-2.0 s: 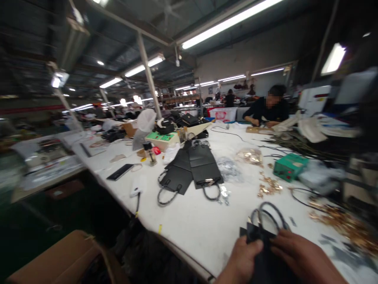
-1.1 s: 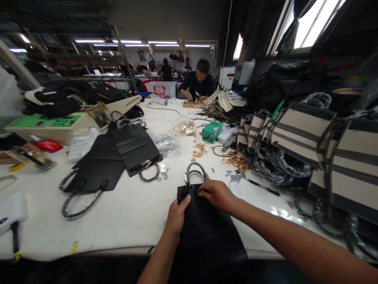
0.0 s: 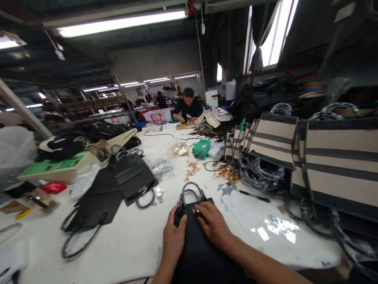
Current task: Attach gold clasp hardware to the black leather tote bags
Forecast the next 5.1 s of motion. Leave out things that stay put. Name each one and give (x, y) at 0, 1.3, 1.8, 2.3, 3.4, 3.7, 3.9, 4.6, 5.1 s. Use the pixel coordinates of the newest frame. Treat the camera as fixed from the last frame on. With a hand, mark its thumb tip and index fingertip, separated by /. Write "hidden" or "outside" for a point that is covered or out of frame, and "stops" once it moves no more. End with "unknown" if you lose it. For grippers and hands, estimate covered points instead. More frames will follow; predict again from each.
black leather tote with beige lining: (198, 248) (195, 241) (200, 234) (199, 236) (203, 238) (202, 239) (202, 244) (193, 264) (191, 266)
small gold strap fitting: hidden hidden hidden hidden (214, 178) (211, 179) (212, 177) (181, 219) (180, 222)
left hand: (184, 214)/(177, 205) (178, 212)/(183, 213) (177, 212)/(182, 214) (177, 212)/(182, 214) (178, 212)/(184, 214) (178, 212)/(184, 215) (175, 213)/(183, 215) (170, 218)/(177, 215) (168, 219)/(177, 215)
right hand: (201, 217)/(195, 205) (204, 212)/(200, 200) (212, 178)/(211, 173) (214, 176)/(212, 172) (212, 183)/(213, 178) (210, 182)/(211, 182) (211, 176)/(211, 181) (181, 219)/(182, 220) (182, 222)/(184, 217)

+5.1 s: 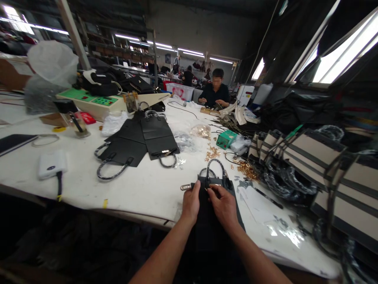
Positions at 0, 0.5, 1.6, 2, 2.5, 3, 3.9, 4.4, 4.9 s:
black leather tote with beige lining: (213, 225) (209, 228) (211, 227) (211, 226) (210, 214) (208, 206) (219, 210) (228, 214) (221, 222)
small gold strap fitting: (207, 189) (205, 190) (206, 186) (205, 188) (203, 184) (203, 183) (204, 184) (209, 182) (192, 210)
left hand: (199, 182)/(202, 184) (199, 183)/(203, 186) (200, 184)/(204, 183) (198, 185)/(201, 184) (200, 185)/(202, 183) (197, 184)/(200, 182) (202, 185)/(206, 185) (208, 187)/(203, 180) (189, 174)/(196, 182)
right hand: (210, 190)/(209, 187) (207, 191)/(205, 187) (207, 186)/(206, 183) (206, 186)/(205, 185) (205, 184)/(201, 183) (205, 185)/(201, 186) (237, 199)/(237, 189) (240, 197)/(236, 187) (234, 196)/(223, 188)

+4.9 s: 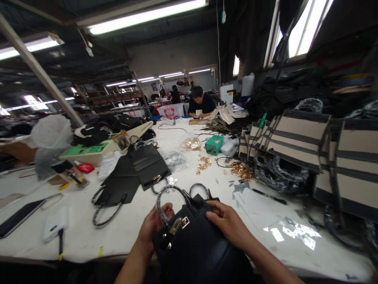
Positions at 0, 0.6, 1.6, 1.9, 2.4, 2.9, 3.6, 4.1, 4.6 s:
black leather tote with beige lining: (201, 246) (192, 243) (198, 245) (198, 243) (193, 260) (194, 264) (189, 268) (190, 263) (190, 266)
small gold strap fitting: (167, 241) (165, 249) (164, 252) (164, 250) (168, 253) stops
small gold strap fitting: hidden hidden hidden hidden (226, 170) (208, 212) (198, 221) (196, 220) (195, 220)
left hand: (166, 201)/(173, 207) (184, 224)/(192, 209) (191, 219)/(197, 215) (190, 220)/(198, 217) (191, 221)/(200, 215) (193, 220)/(201, 214) (193, 221)/(201, 216) (190, 210)/(196, 209) (188, 206)/(194, 207)
right hand: (209, 213)/(201, 205) (195, 223)/(197, 218) (206, 213)/(205, 211) (201, 205)/(202, 206) (224, 171)/(226, 172) (208, 211)/(211, 210) (199, 224)/(199, 226) (198, 223)/(194, 220) (198, 224)/(193, 220)

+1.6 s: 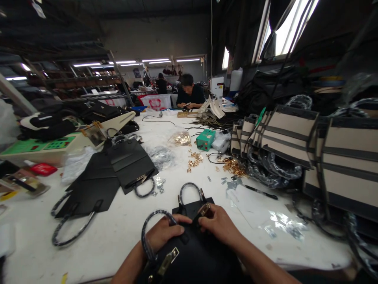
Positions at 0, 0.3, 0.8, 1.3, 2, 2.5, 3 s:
black leather tote with beige lining: (192, 260) (192, 257) (186, 279) outside outside (182, 283) outside
small gold strap fitting: hidden hidden (219, 168) (203, 220) (191, 230) (188, 230) (188, 229)
left hand: (184, 230)/(190, 223) (182, 230)/(190, 224) (183, 231)/(193, 221) (185, 230)/(194, 221) (185, 231)/(194, 223) (181, 217)/(188, 215) (180, 214)/(186, 212)
right hand: (201, 220)/(199, 218) (195, 211)/(196, 212) (216, 170)/(218, 170) (204, 219)/(206, 217) (193, 233)/(192, 236) (192, 233)/(187, 229) (191, 234)/(185, 229)

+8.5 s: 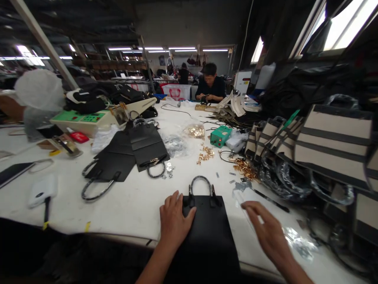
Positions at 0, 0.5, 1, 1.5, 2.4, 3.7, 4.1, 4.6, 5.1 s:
black leather tote panel: (208, 237) (194, 229) (196, 214) (203, 209) (201, 227) (192, 243) (190, 248) (189, 243) (195, 224)
small gold strap fitting: hidden hidden hidden hidden (235, 160) (188, 207) (183, 204) (183, 201) (182, 205)
left hand: (191, 206)/(184, 194) (187, 202)/(185, 201) (183, 194)/(182, 192) (184, 197)/(183, 197) (184, 194)/(183, 193) (178, 203)/(181, 196) (177, 206)/(180, 198) (176, 205)/(180, 199) (174, 208)/(181, 203)
right hand: (250, 209)/(246, 205) (210, 226)/(207, 219) (207, 165)/(205, 165) (200, 163)/(200, 161) (234, 163)/(234, 163) (191, 205)/(188, 202) (187, 205)/(182, 202) (185, 204)/(183, 203) (183, 207)/(183, 211)

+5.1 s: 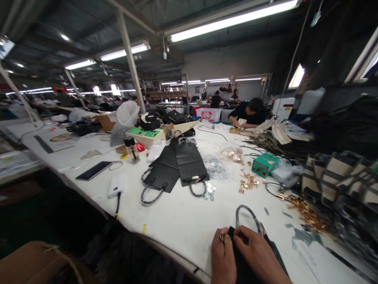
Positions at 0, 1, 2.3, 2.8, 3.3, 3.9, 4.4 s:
black leather tote panel: (251, 264) (247, 250) (257, 259) (232, 237) stops
gold clasp piece: hidden hidden (245, 189) (251, 197) (242, 215) (246, 208) (250, 210)
left hand: (226, 235)/(232, 232) (230, 235)/(235, 238) (247, 234)/(241, 234) unknown
right hand: (237, 237)/(236, 242) (236, 242)/(233, 245) (246, 191)/(245, 188) (254, 200)/(249, 200) (247, 217)/(240, 215) (254, 212)/(245, 212) (257, 212)/(251, 211)

